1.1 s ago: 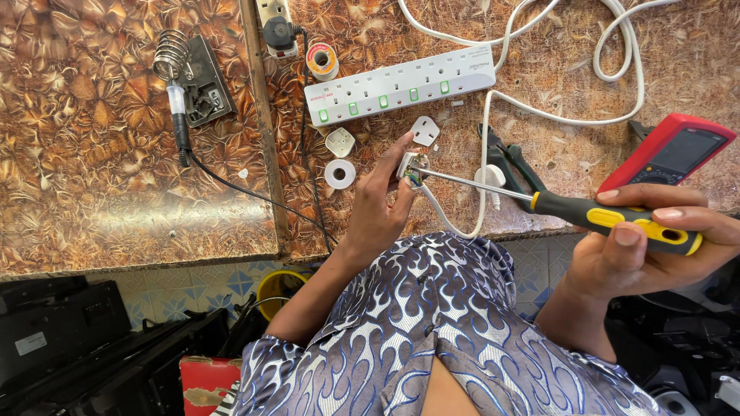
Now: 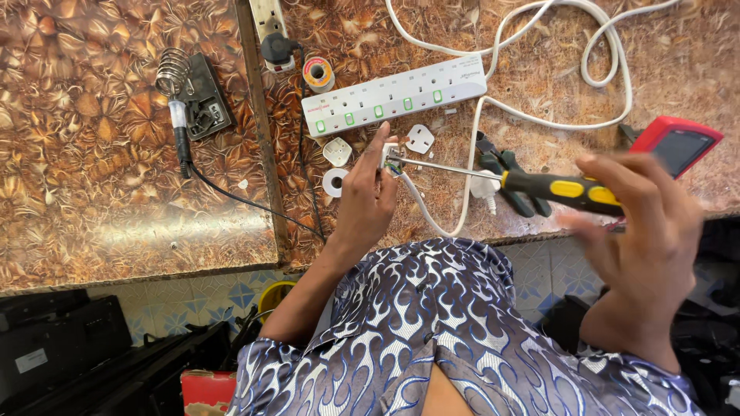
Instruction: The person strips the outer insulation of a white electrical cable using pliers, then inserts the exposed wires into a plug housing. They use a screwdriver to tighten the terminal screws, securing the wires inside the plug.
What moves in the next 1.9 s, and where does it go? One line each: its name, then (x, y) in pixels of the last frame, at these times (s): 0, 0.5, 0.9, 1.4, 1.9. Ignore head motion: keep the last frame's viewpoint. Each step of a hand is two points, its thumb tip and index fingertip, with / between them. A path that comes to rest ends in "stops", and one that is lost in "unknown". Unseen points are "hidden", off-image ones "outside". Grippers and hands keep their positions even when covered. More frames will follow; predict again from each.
right hand: (566, 223)/(589, 161) (571, 199)/(593, 148) (540, 250)/(576, 169) (575, 208)/(597, 163) (552, 236)/(587, 192)

